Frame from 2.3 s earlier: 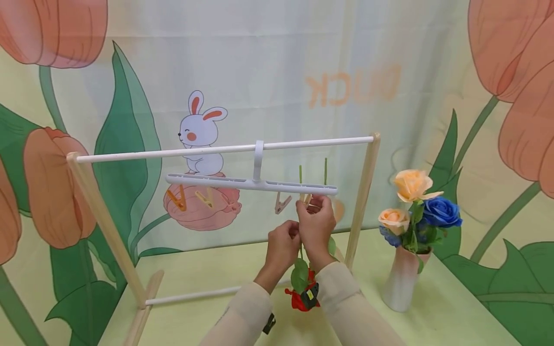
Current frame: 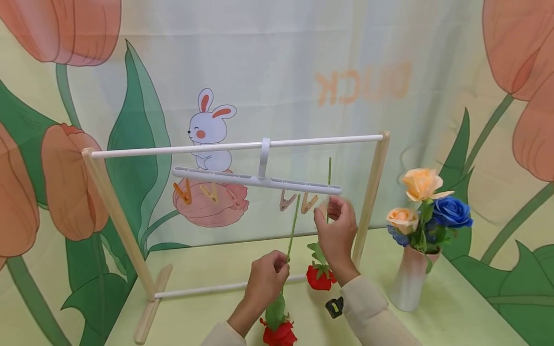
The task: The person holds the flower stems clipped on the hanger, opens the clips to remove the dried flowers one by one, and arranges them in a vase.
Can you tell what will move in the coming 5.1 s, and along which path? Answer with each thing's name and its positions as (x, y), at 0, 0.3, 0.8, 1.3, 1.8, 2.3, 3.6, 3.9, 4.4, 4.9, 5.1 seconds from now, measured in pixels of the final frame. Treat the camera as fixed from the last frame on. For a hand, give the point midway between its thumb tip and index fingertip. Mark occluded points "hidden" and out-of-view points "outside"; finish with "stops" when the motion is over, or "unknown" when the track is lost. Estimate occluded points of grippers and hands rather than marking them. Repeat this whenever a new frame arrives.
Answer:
red rose with green stem: (281, 286) (275, 275) (260, 268) (259, 254) (310, 205) (400, 177) (436, 225) (431, 228) (435, 233) stops
red rose with green stem: (324, 240) (324, 240) (324, 240) (324, 240) (324, 240) (324, 240) (334, 247) (336, 248) (335, 252) stops
left hand: (287, 257) (283, 253) (288, 250) (295, 245) (312, 246) (321, 228) (335, 225) (337, 225) (338, 226) (333, 226) (333, 226)
right hand: (319, 201) (316, 214) (302, 246) (306, 247) (338, 229) (396, 213) (449, 208) (438, 203) (355, 204) (336, 197) (335, 196)

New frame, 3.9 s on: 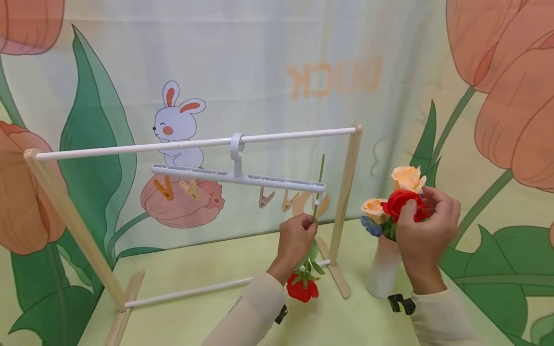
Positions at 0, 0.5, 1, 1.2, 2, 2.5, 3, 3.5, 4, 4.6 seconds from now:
red rose with green stem: (311, 244) (310, 249) (308, 250) (307, 250) (271, 251) (257, 254) (259, 257) (283, 227) (373, 179) (439, 151)
white clip: (317, 202) (317, 202) (313, 202) (313, 201) (310, 201) (306, 188) stops
left hand: (314, 220) (314, 221) (310, 221) (310, 221) (293, 236) (285, 240) (291, 244) (310, 235) (330, 248) (370, 246)
right hand: (407, 194) (331, 198) (312, 192) (311, 191) (309, 196) (299, 231) (300, 240) (318, 231) (369, 212) (407, 194)

